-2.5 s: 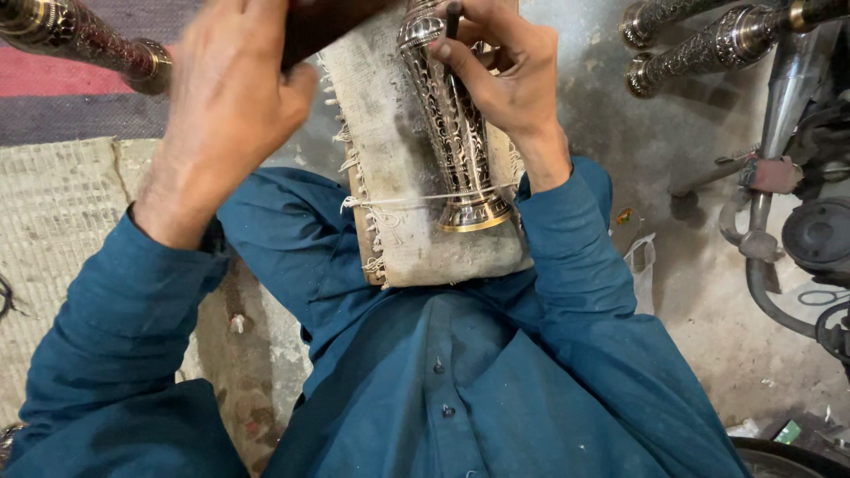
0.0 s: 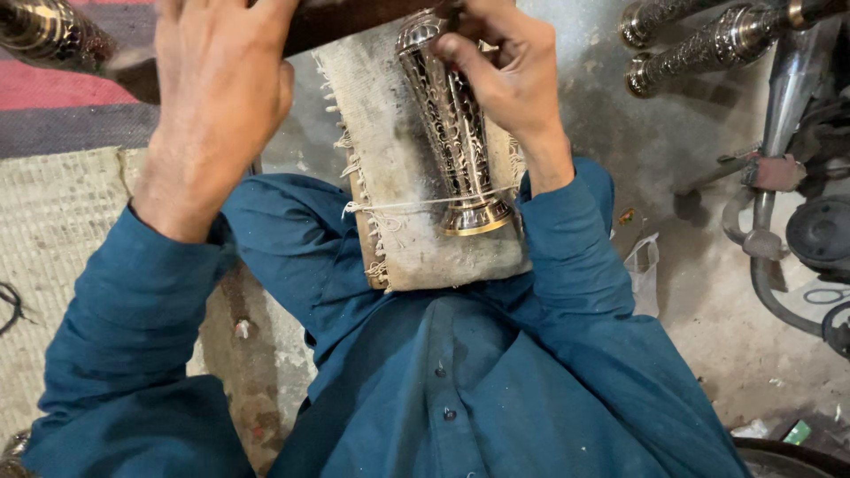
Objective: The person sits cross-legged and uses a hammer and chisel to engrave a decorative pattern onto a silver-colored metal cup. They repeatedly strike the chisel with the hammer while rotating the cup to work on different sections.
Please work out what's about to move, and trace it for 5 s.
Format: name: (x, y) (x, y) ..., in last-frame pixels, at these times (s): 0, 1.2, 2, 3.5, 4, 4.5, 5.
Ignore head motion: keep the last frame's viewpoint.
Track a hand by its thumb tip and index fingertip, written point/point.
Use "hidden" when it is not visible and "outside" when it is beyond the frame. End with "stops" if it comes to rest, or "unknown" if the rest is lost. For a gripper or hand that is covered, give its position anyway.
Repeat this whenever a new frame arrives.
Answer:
dark wooden mallet stick: hidden (317, 35) (310, 37) (313, 31) (285, 32) (307, 41) (312, 43)
small metal chisel: (452, 27) (452, 43) (451, 49) (436, 39) (426, 40) (442, 37) (430, 44)
right hand: (450, 43)/(450, 11) (444, 53)/(448, 19) (444, 60)/(446, 21) (431, 59)/(427, 23) (425, 61)/(423, 20) (435, 54)/(431, 23) (424, 61)/(423, 26)

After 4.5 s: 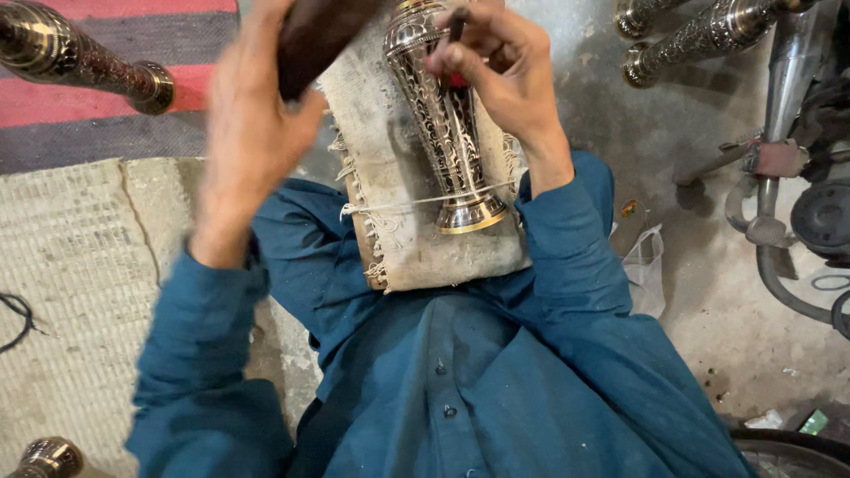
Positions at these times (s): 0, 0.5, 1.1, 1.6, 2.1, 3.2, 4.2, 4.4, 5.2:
dark wooden mallet stick: (316, 37) (321, 40) (306, 13) (309, 27) (310, 38) (323, 34) (303, 21) (296, 22) (328, 63)
small metal chisel: (453, 33) (441, 40) (437, 37) (432, 40) (434, 52) (435, 59) (429, 48) (427, 47) (432, 69)
left hand: (315, 89)/(284, 8) (315, 87)/(289, 3) (310, 55)/outside (293, 67)/outside (295, 63)/outside (299, 72)/outside (299, 57)/outside (293, 64)/outside (326, 113)/(308, 41)
right hand: (446, 50)/(442, 18) (435, 58)/(434, 22) (429, 54)/(432, 12) (426, 58)/(426, 20) (426, 68)/(429, 24) (431, 75)/(425, 44) (426, 62)/(424, 29) (420, 64)/(420, 28) (424, 82)/(420, 50)

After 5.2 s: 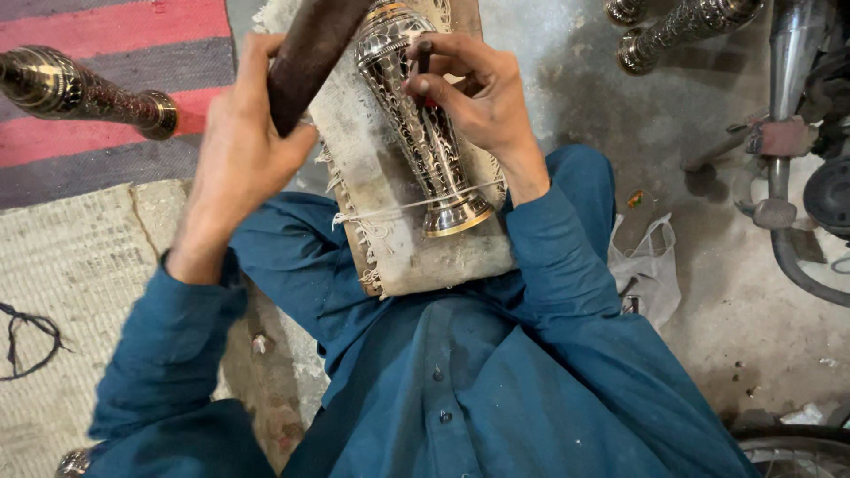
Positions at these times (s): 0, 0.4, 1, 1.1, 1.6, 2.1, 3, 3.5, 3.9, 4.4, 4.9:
dark wooden mallet stick: (308, 60) (290, 38) (299, 47) (290, 57) (296, 44) (289, 51) (303, 47) (278, 42) (270, 48) (289, 77) (307, 36)
small metal chisel: (424, 62) (423, 63) (420, 67) (419, 71) (423, 70) (424, 74) (423, 67) (414, 70) (460, 43) (432, 79) (428, 72)
left hand: (310, 114)/(284, 37) (291, 89)/outside (280, 89)/(292, 1) (276, 86)/(292, 4) (278, 84)/(289, 1) (274, 82)/(291, 4) (275, 90)/(294, 1) (261, 67)/outside (250, 96)/(245, 10) (310, 132)/(276, 64) (298, 78)/(295, 0)
right hand: (415, 77)/(409, 42) (414, 78)/(412, 42) (411, 84)/(410, 46) (411, 84)/(410, 42) (417, 86)/(413, 53) (420, 89)/(414, 53) (414, 75)/(406, 50) (410, 83)/(402, 54) (442, 52)/(438, 28) (423, 97)/(419, 64) (413, 83)/(414, 43)

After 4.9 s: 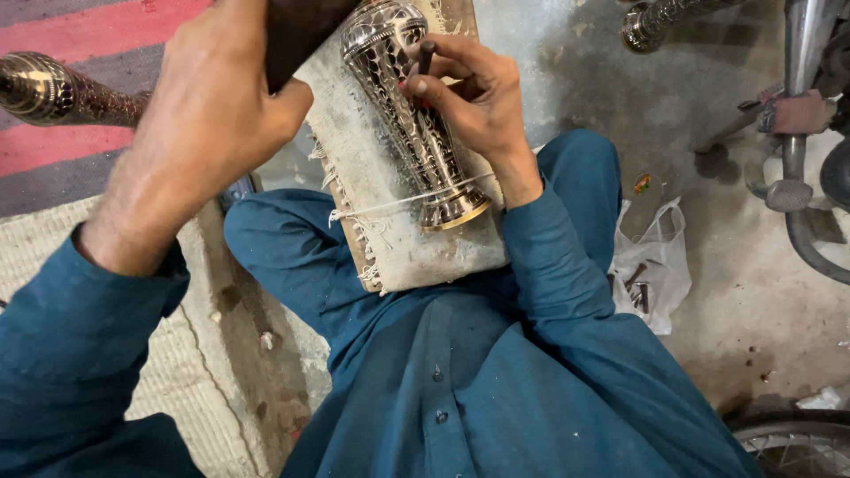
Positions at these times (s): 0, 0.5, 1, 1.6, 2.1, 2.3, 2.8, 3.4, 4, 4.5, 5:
dark wooden mallet stick: (295, 29) (281, 46) (288, 47) (281, 43) (296, 62) (301, 66) (282, 43) (302, 60) (300, 55) (311, 48) (308, 42)
small metal chisel: (424, 62) (422, 68) (423, 70) (422, 74) (420, 89) (422, 92) (413, 78) (448, 78) (439, 86) (433, 80) (429, 75)
left hand: (288, 73)/outside (258, 76)/(277, 13) (265, 79)/(281, 6) (274, 75)/(280, 8) (265, 93)/(286, 32) (286, 110)/(285, 36) (257, 75)/(264, 31) (288, 118)/(283, 20) (272, 90)/(279, 37) (262, 66)/(290, 38) (236, 66)/(273, 39)
right hand: (409, 74)/(408, 32) (412, 77)/(410, 41) (414, 85)/(412, 53) (414, 87)/(409, 52) (409, 99)/(400, 67) (411, 99)/(413, 52) (403, 93)/(399, 57) (435, 92)/(440, 69) (427, 97)/(431, 67) (421, 86)/(428, 47) (416, 90)/(422, 53)

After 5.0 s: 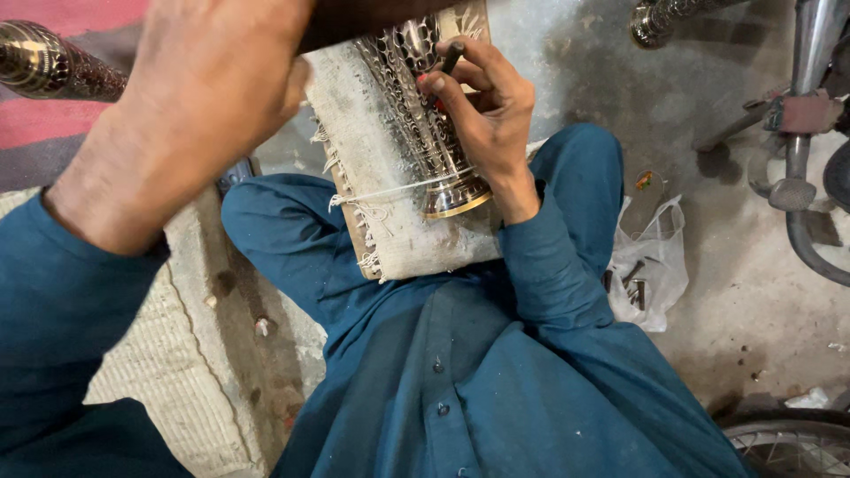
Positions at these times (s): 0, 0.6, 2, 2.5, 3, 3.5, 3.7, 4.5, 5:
dark wooden mallet stick: (332, 19) (310, 2) outside (298, 2) (300, 98) (301, 152) (322, 180) (308, 198) (308, 198)
small metal chisel: (449, 61) (445, 53) (447, 37) (441, 54) (474, 40) (494, 107) (502, 133) (532, 234) (534, 214)
engraved silver metal cup: (417, 114) (417, 114) (417, 114) (417, 114) (417, 114) (417, 114) (417, 114) (407, 106) (404, 100)
left hand: (257, 39)/(297, 13) (269, 38)/outside (271, 36)/outside (273, 29)/outside unknown
right hand: (435, 75)/(444, 38) (431, 69)/(437, 31) (434, 52)/(435, 16) (431, 72)/(434, 40) (469, 52)/(466, 28) (640, 467)/(648, 452) outside/(607, 469) (499, 228)/(511, 229) (508, 214)/(522, 217)

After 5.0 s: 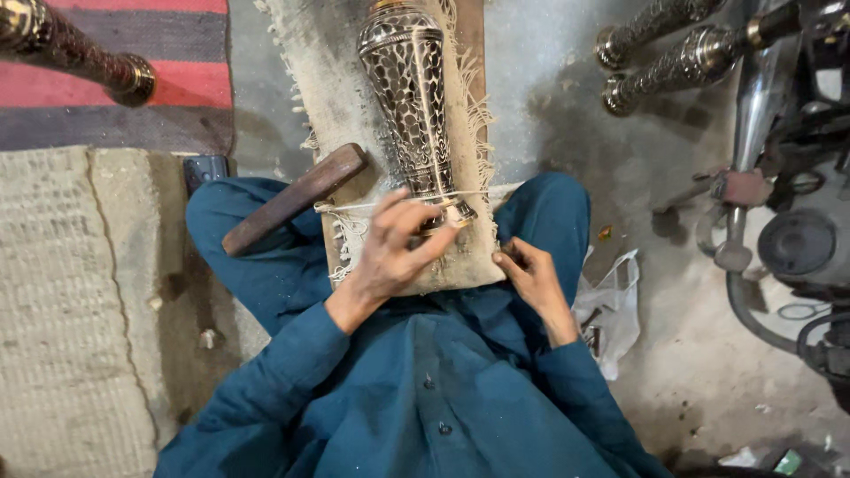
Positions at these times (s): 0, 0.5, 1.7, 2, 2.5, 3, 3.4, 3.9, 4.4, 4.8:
dark wooden mallet stick: (295, 199) (295, 199) (276, 180) (272, 166) (268, 150) (269, 132) (273, 132) (253, 136) (285, 126) (281, 127)
small metal chisel: (511, 252) (558, 157) (362, 92) (361, 91) (363, 84) (363, 84) (365, 82) stops
engraved silver metal cup: (414, 117) (413, 120) (393, 164) stops
left hand: (440, 238)/(452, 224) (410, 231)/(444, 198) (313, 222)/(273, 196) (305, 207)/(255, 160) (286, 173)/(237, 124) (277, 171)/(245, 121) (281, 165)/(240, 118) (277, 164)/(236, 105) (283, 161)/(252, 104) (286, 162)/(247, 110)
right hand: (486, 248)/(499, 254) (545, 166)/(542, 148) (370, 107)/(375, 101) (369, 109)/(373, 100) (375, 109)/(384, 94) (377, 112)/(379, 92) (379, 109)/(379, 89) (382, 104)/(368, 78) (385, 96)/(376, 79) (381, 100)/(385, 92)

